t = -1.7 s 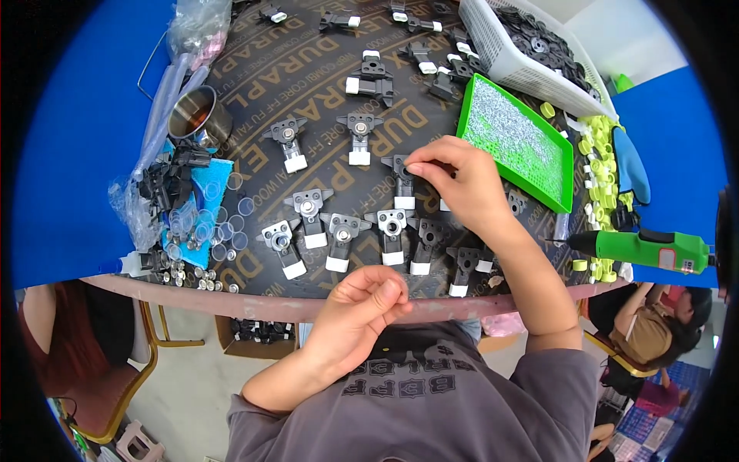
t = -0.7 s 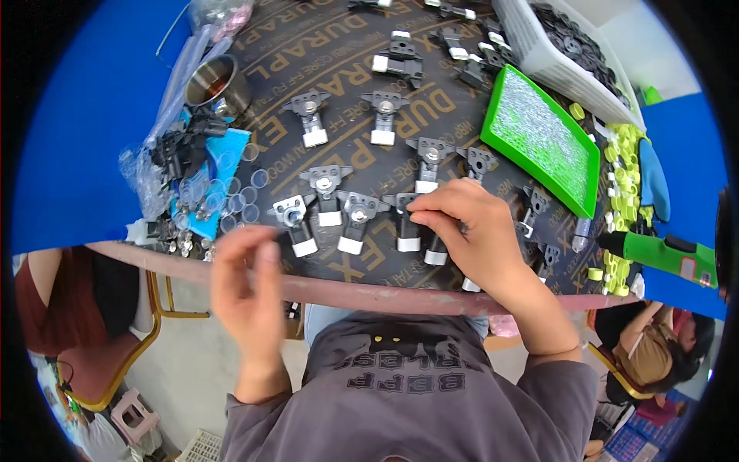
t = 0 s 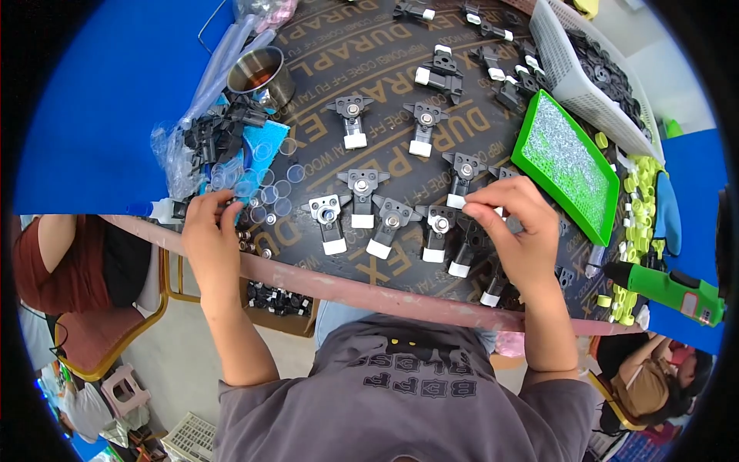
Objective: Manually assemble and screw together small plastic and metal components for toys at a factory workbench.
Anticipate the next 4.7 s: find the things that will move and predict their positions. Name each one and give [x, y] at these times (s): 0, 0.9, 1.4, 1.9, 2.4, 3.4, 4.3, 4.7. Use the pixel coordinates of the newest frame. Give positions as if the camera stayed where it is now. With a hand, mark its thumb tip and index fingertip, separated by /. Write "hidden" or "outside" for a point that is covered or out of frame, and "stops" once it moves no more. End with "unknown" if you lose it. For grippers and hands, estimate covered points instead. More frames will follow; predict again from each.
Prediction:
small metal bearing: hidden hidden [500, 234] [502, 183] [509, 181] stops
left hand: [233, 205]/[228, 197] [477, 284]/[489, 278] [482, 244]/[494, 231] [472, 258]/[484, 263] [474, 272]/[489, 267] [460, 306]/[472, 287] [467, 287]/[461, 278] [468, 287]/[461, 283]
right hand: [468, 210]/[473, 199] [491, 300]/[492, 272] [503, 243]/[508, 230] [511, 185]/[512, 173] [492, 290]/[500, 266] [481, 314]/[489, 287] [498, 299]/[513, 285] [477, 305]/[490, 289]

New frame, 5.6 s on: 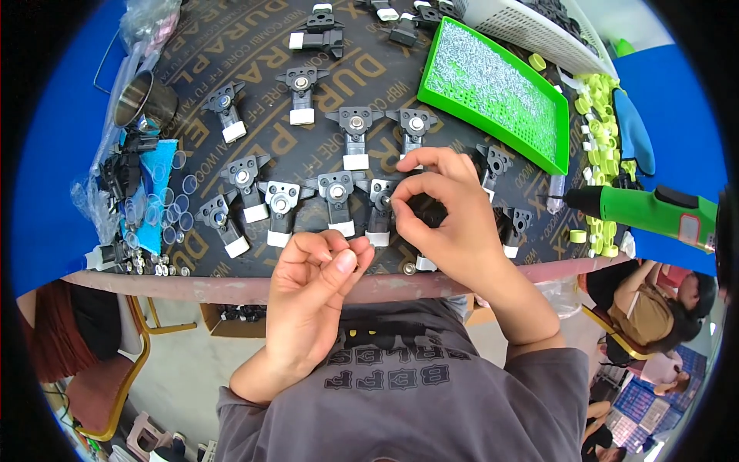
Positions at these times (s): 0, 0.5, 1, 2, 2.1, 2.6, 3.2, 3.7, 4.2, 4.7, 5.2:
small metal bearing: hidden [389, 264] [514, 166] [495, 166] stops
left hand: [347, 263]/[327, 260] [380, 269]/[362, 258] [331, 273]/[321, 252] [436, 302]/[434, 274] [445, 304]/[447, 277] [478, 311]/[499, 284] [499, 303]/[521, 270] [503, 298]/[524, 260] [504, 301]/[516, 262] [469, 237]/[475, 207] [460, 205]/[479, 185]
right hand: [404, 212]/[406, 201] [399, 280]/[401, 262] [520, 165]/[521, 161] [439, 308]/[442, 293] [447, 310]/[449, 295] [476, 315]/[479, 300] [498, 307]/[506, 292] [501, 302]/[509, 290] [499, 303]/[508, 292] [514, 237]/[520, 230] [510, 234]/[518, 222]

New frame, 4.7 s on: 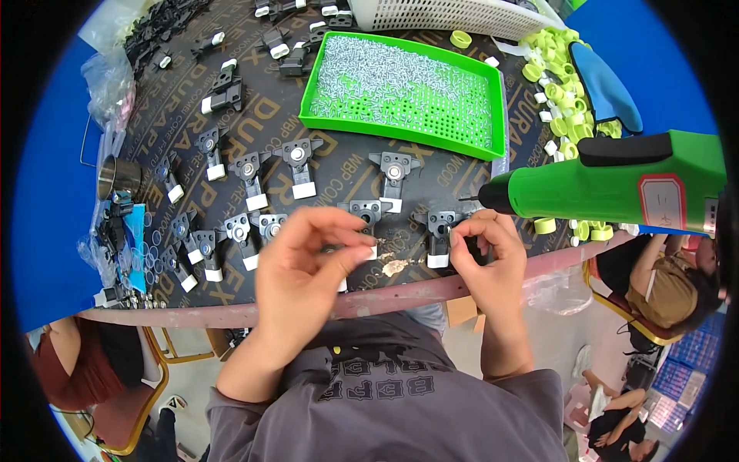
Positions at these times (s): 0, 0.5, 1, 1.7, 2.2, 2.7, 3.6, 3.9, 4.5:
left hand: [363, 255]/[358, 224] [362, 222]/[370, 198] [357, 266]/[364, 244] [289, 274]/[257, 217] [310, 268]/[282, 204] [309, 284]/[290, 231] [322, 297]/[314, 288] [321, 287]/[311, 290] [312, 300]/[300, 297]
right hand: [453, 242]/[458, 234] [449, 240]/[452, 226] [374, 278]/[380, 257] [371, 225]/[380, 220] [375, 215]/[377, 200] [376, 237]/[379, 213] [355, 287]/[348, 259] [352, 284]/[347, 253] [335, 285]/[321, 245]

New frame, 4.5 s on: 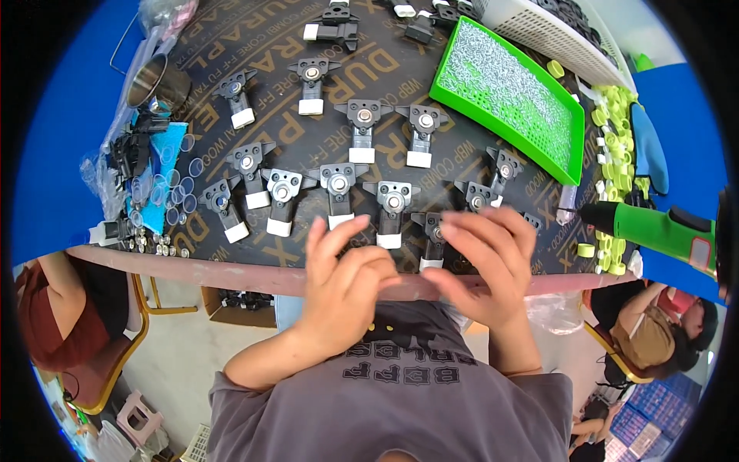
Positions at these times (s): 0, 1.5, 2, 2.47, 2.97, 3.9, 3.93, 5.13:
left hand: [387, 276]/[381, 271] [391, 282]/[391, 178] [383, 252]/[386, 190] [392, 256]/[390, 185] [396, 259]/[392, 168] [413, 281]/[425, 228] [417, 282]/[429, 243] [230, 232]/[192, 181]
right hand: [430, 265]/[443, 223] [407, 262]/[413, 163] [469, 208]/[460, 192] [446, 199]/[442, 188] [436, 202]/[437, 190] [561, 278]/[577, 269] [594, 290]/[609, 279] [647, 348]/[658, 317]

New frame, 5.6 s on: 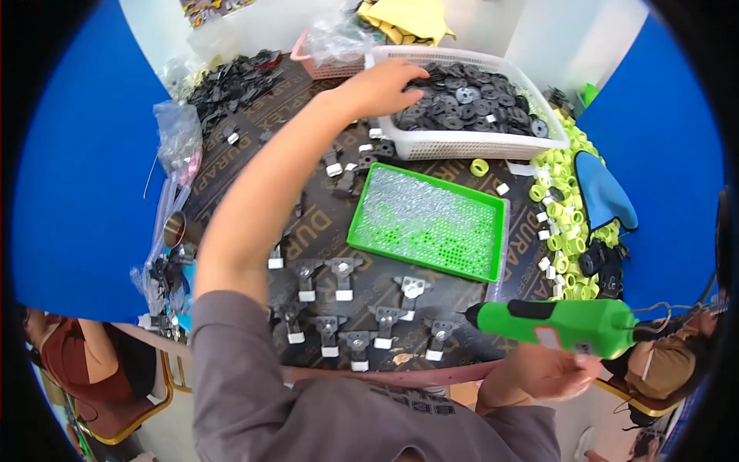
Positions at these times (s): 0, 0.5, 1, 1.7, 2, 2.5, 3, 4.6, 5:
stack of black plastic discs: hidden [420, 115] [406, 88] [374, 344] [381, 327] [367, 343] [391, 403] [413, 392] [412, 393]
black plastic disc: hidden hidden hidden hidden [402, 329] [385, 325] [405, 399] [446, 333] [448, 333]
left hand: [419, 102]/[426, 74] [423, 128]/[423, 112] [416, 69]/[411, 71] [362, 326]/[380, 320] [364, 321]/[384, 307] [362, 333]/[384, 308] [395, 389]/[414, 391] [418, 399]/[434, 385] [417, 401]/[433, 386]
right hand: [582, 371]/[588, 334] [563, 346]/[552, 330] [566, 343]/[567, 326] [394, 381]/[380, 369] [404, 333]/[413, 313] [388, 328]/[398, 306] [416, 398]/[424, 393] [453, 351]/[465, 324] [446, 351]/[455, 320]

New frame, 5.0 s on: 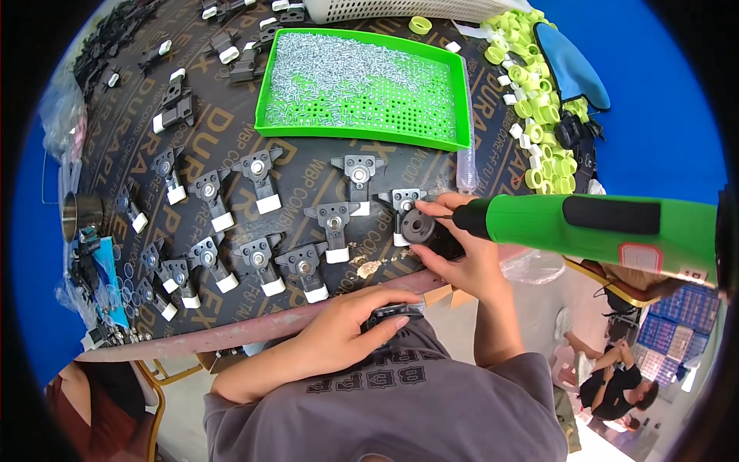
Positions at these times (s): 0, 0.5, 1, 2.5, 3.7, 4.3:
stack of black plastic discs: [393, 315] [386, 316] [388, 317] [279, 300] [272, 297] [300, 336]
black plastic disc: [418, 225] [408, 204] [406, 204] [394, 215] stops
black plastic disc: hidden hidden hidden [304, 289] [356, 169] [343, 171]
black plastic disc: hidden hidden hidden hidden [273, 257] [314, 307]
left hand: [402, 324]/[416, 298] [401, 325]/[416, 299] [401, 323]/[414, 299] [314, 294]/[310, 283] [268, 270]/[292, 255] [300, 309]/[300, 308]
right hand: [418, 249]/[422, 206] [403, 228]/[422, 186] [405, 224]/[421, 185] [333, 307]/[298, 260] [363, 196]/[368, 142] [345, 319]/[331, 306]

